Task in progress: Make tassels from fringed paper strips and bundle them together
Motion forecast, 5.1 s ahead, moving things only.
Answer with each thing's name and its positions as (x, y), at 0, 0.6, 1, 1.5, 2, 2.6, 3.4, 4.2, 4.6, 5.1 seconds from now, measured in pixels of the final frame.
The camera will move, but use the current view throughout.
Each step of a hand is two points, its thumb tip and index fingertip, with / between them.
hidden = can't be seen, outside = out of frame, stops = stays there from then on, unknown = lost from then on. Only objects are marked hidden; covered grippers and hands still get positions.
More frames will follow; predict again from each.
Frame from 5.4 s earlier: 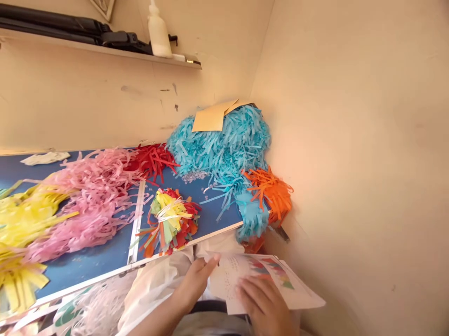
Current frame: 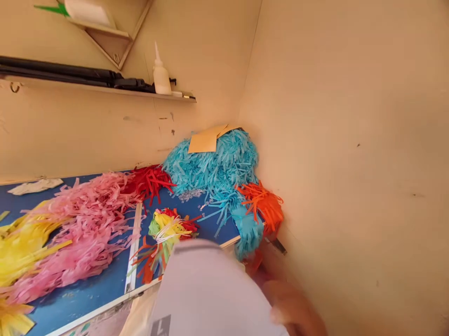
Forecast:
white printed tassel package: (207, 297) (209, 254) (206, 229) (208, 223) (204, 221) (219, 222) (221, 222) (218, 227) (239, 244) (219, 254)
right hand: (278, 324)/(264, 316) (241, 295)/(248, 272) (234, 266)/(248, 260) (235, 267)/(251, 259) (233, 267)/(249, 257) (233, 266)/(249, 258) (235, 271)/(252, 264) (230, 275)/(227, 273) (223, 285)/(220, 281) (237, 218)/(240, 222)

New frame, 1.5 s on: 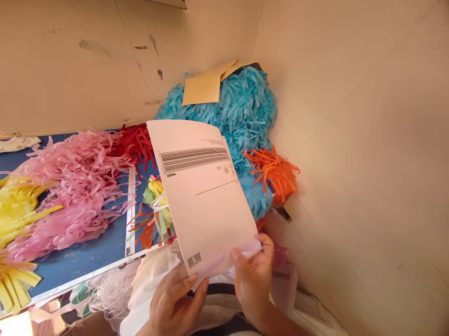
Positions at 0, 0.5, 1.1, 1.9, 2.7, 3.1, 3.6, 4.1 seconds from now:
white printed tassel package: (205, 196) (201, 194) (219, 195) (222, 195) (218, 202) (245, 232) (217, 238) (209, 239)
left hand: (200, 278)/(197, 278) (203, 280)/(204, 290) (213, 271)/(202, 253) (216, 264)/(201, 252) (193, 255)/(189, 241) (201, 253)/(200, 279) (192, 237)/(184, 213) (174, 235)/(180, 235)
right hand: (237, 249)/(256, 239) (235, 248)/(255, 235) (234, 246)/(254, 236) (237, 250)/(257, 242) (231, 255)/(228, 248) (222, 277)/(218, 266) (243, 195)/(245, 197) (240, 206)/(242, 208)

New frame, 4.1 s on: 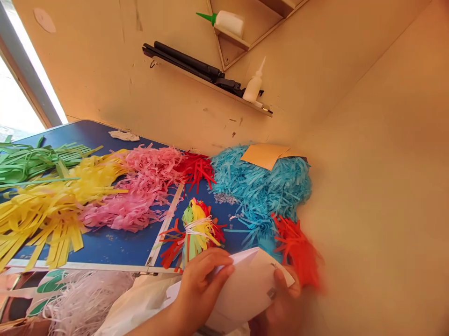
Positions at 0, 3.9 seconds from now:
white printed tassel package: (244, 289) (233, 325)
tan cardboard sheet: (262, 156) (251, 269)
left hand: (228, 267)/(231, 269) (235, 329)/outside
right hand: (276, 269)/(272, 273) (283, 333)/(283, 310)

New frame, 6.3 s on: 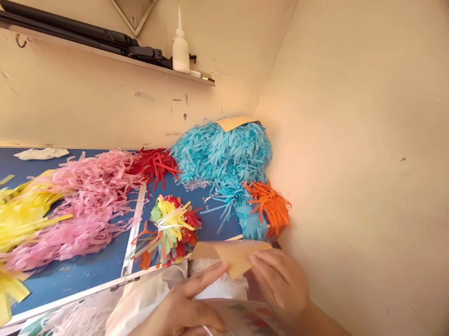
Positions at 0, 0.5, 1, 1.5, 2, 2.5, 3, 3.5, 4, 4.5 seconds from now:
white printed tassel package: (235, 317) (254, 332) outside (249, 322) (239, 331) (232, 306) (230, 296) (240, 269) stops
tan cardboard sheet: (235, 256) (208, 243) (250, 239) (235, 266) (223, 277) (228, 255) hidden hidden hidden hidden
left hand: (213, 335)/(225, 333) (222, 320)/(230, 318) outside (224, 304)/(237, 309) (220, 305)/(231, 316) (215, 275)/(214, 291) (214, 284)/(199, 308) (209, 267)/(203, 286) (216, 270)/(210, 288) (219, 271)/(214, 286)
right hand: (257, 264)/(247, 258) (237, 258)/(232, 253) (259, 219)/(255, 214) (239, 263)/(230, 263) (236, 275)/(226, 279) (264, 253)/(263, 246) (233, 269)/(234, 235) (232, 280)/(234, 280) (223, 272)/(223, 276) (223, 271)/(225, 275)

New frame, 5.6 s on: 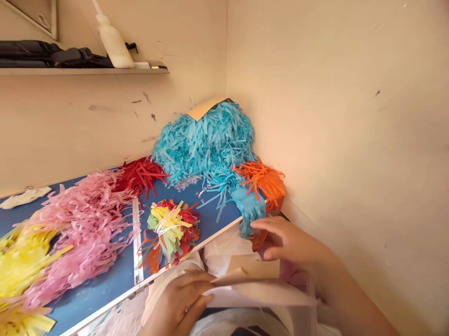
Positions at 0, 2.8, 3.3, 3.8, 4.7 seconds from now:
white printed tassel package: (256, 295) hidden (61, 246) (133, 219) (144, 214)
tan cardboard sheet: (249, 270) (247, 184) stops
multicolored tassel bundle: (170, 231) (170, 231) (176, 207) (183, 255) (195, 251)
right hand: (262, 256)/(250, 228) (106, 287)/(120, 238) (177, 202)/(174, 178) (182, 246)/(180, 231) (203, 251)/(186, 235)

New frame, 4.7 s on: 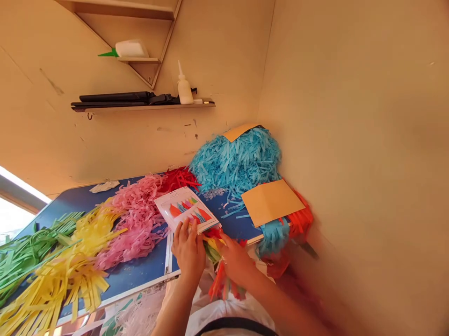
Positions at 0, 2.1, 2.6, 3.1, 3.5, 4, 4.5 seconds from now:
white printed tassel package: (185, 213) (229, 262) (196, 249) (211, 256) (209, 260) (211, 256) (207, 253)
left hand: (198, 235)/(199, 222) (196, 251)/(199, 247) (166, 263)/(169, 252) (184, 279)/(181, 258) (199, 253)/(197, 250) (192, 247)/(186, 234) (189, 232)/(191, 239)

